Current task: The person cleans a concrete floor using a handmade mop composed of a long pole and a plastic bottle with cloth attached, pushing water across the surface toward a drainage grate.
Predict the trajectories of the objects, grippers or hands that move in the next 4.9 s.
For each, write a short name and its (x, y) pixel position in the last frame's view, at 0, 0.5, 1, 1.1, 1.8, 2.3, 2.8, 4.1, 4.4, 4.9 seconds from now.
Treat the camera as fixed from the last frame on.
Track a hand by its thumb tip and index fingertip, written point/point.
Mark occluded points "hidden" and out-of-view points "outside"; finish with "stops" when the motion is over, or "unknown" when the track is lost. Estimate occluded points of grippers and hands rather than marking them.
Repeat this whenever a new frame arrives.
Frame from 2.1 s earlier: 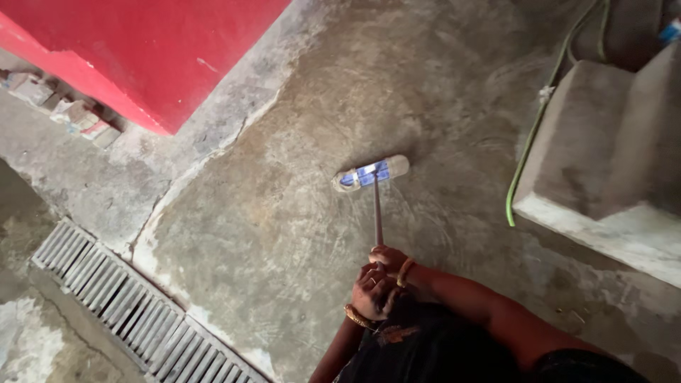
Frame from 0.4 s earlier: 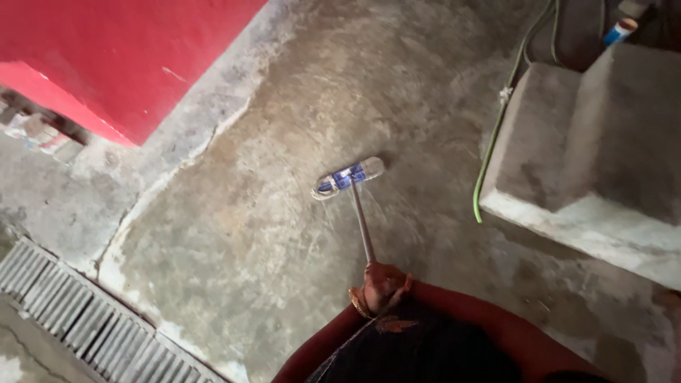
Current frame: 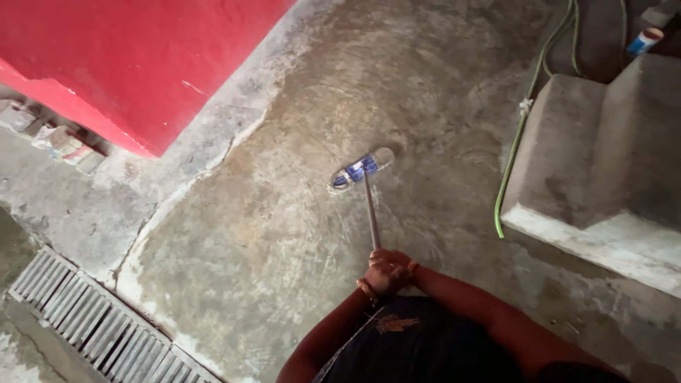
flat mop with blue head and long metal pole: (369, 194) (373, 187) (385, 214) (387, 220) (408, 300) (400, 267) (380, 217) (362, 162) (358, 160) (371, 180)
left hand: (406, 276)/(410, 266) (403, 278)/(405, 253) (432, 316)/(422, 288) (437, 323)/(425, 297) outside (455, 381)/(449, 370) (378, 283)/(374, 286) (397, 236)/(397, 229) (388, 241)/(392, 235) (398, 278)/(397, 270)
right hand: (374, 275)/(369, 266) (387, 268)/(378, 261) (409, 303)/(396, 286) (407, 312)/(395, 296) (432, 373)/(437, 374) (436, 349)/(434, 354) (417, 292)/(408, 303) (383, 224)/(384, 225) (357, 229)/(357, 223) (371, 274)/(366, 259)

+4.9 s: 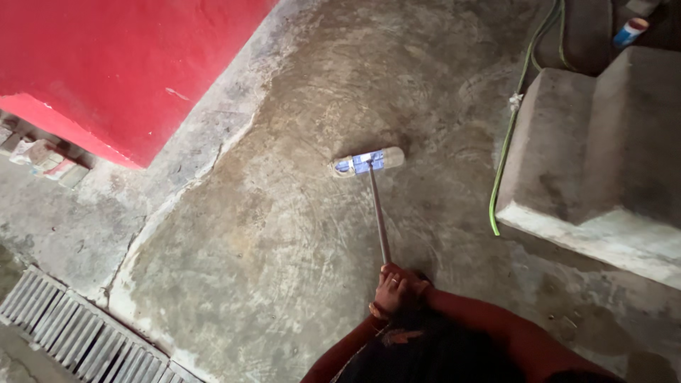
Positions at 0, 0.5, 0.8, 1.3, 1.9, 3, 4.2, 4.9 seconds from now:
flat mop with blue head and long metal pole: (376, 189) (397, 223) (404, 250) (450, 290) (446, 273) (384, 194) (447, 164) (471, 252)
left hand: (410, 287)/(409, 279) (458, 324)/(458, 319) (481, 366)/(478, 358) outside (527, 370)/(526, 365) (432, 287)/(435, 278) (519, 184)/(516, 183) (565, 264)/(562, 267)
right hand: (383, 284)/(377, 270) (414, 317)/(412, 304) (431, 333)/(431, 326) (489, 348)/(488, 349) (491, 340)/(495, 337) (394, 270)/(395, 268) (468, 183)/(468, 194) (515, 284)/(512, 283)

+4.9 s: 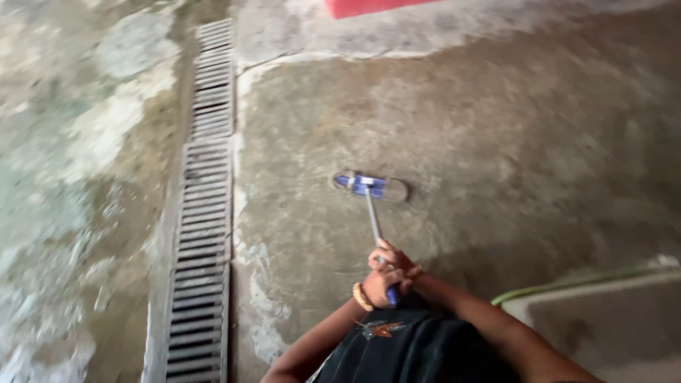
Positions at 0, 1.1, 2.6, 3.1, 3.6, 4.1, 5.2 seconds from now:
flat mop with blue head and long metal pole: (371, 207) (388, 202) (344, 147) (325, 155) (314, 140) (325, 101) (346, 59)
left hand: (409, 285)/(405, 284) (428, 299)/(434, 288) (383, 209)/(390, 198) (342, 236)/(347, 227) (309, 212)/(314, 203) (333, 173)/(335, 158) (344, 143)/(341, 124)
right hand: (374, 267)/(374, 264) (395, 306)/(388, 294) (382, 239)/(381, 230) (334, 256)/(333, 248) (308, 244)/(306, 237) (317, 184)/(315, 180) (337, 117)/(337, 114)

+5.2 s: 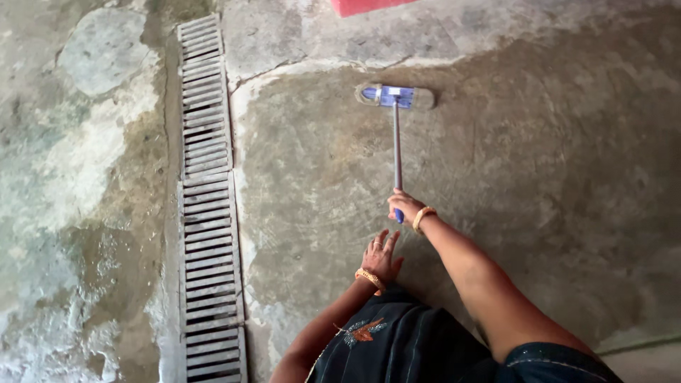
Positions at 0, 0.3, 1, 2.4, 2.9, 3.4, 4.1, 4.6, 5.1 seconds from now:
flat mop with blue head and long metal pole: (397, 130) (386, 168) (363, 262) (390, 110) (388, 45) (385, 39) (386, 118) (382, 190) (395, 172)
left hand: (401, 261)/(396, 231) (399, 287)/(406, 270) outside (412, 203)/(409, 198) (403, 115)/(399, 111) (399, 139)/(401, 138) (381, 225)/(386, 215) (346, 303)/(358, 296) (344, 285)/(339, 280)
right hand: (386, 212)/(386, 208) (372, 266)/(369, 263) (351, 357)/(351, 353) (372, 216)/(376, 214) (368, 140)/(373, 138) (372, 120)/(378, 119) (365, 189)/(370, 189) (337, 257)/(343, 257) (330, 258)/(334, 255)

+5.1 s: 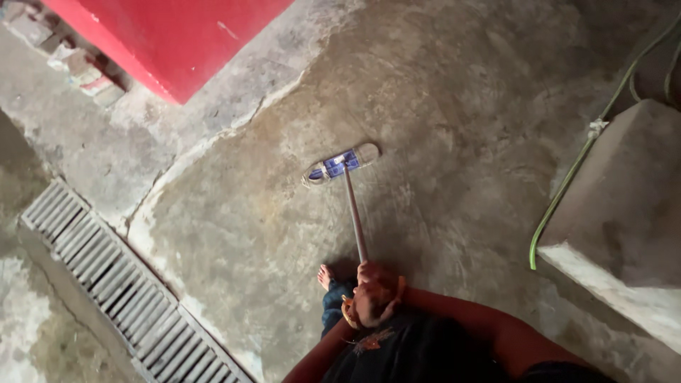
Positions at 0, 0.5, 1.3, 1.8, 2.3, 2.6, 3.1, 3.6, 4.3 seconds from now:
flat mop with blue head and long metal pole: (350, 189) (322, 130) (318, 119) (338, 185) (346, 243) (351, 226) (347, 169) (351, 121) (364, 172)
left hand: (395, 303)/(386, 305) (342, 233)/(341, 221) (326, 213)/(311, 201) (337, 288)/(325, 276) (360, 356)/(362, 350) (372, 340)/(368, 337) (360, 272)/(359, 263) (342, 200)/(336, 185) (361, 282)/(354, 252)
right hand: (361, 298)/(363, 292) (324, 232)/(319, 225) (314, 206)/(312, 205) (316, 277)/(325, 268) (328, 328)/(325, 316) (333, 310)/(337, 305) (330, 256)/(333, 249) (332, 198)/(328, 195) (348, 252)/(352, 251)

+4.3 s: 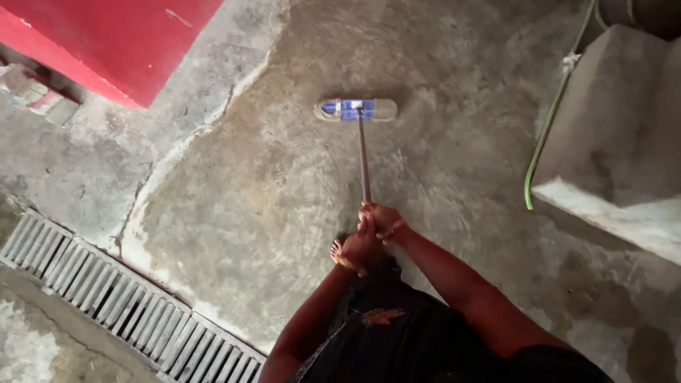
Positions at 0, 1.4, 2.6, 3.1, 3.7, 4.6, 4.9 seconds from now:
flat mop with blue head and long metal pole: (362, 137) (390, 99) (420, 195) (425, 165) (444, 110) (469, 192) (479, 203)
left hand: (379, 247)/(366, 220) (380, 201)/(385, 179) (395, 310)/(399, 287) (397, 278)/(406, 267) (419, 206)/(434, 182) (442, 296)/(454, 283) (449, 321)/(469, 318)
right hand: (360, 221)/(364, 220) (366, 181)/(366, 176) (378, 280)/(386, 279) (386, 250)/(389, 241) (405, 179)/(405, 175) (415, 265)/(416, 253) (423, 274)/(429, 271)

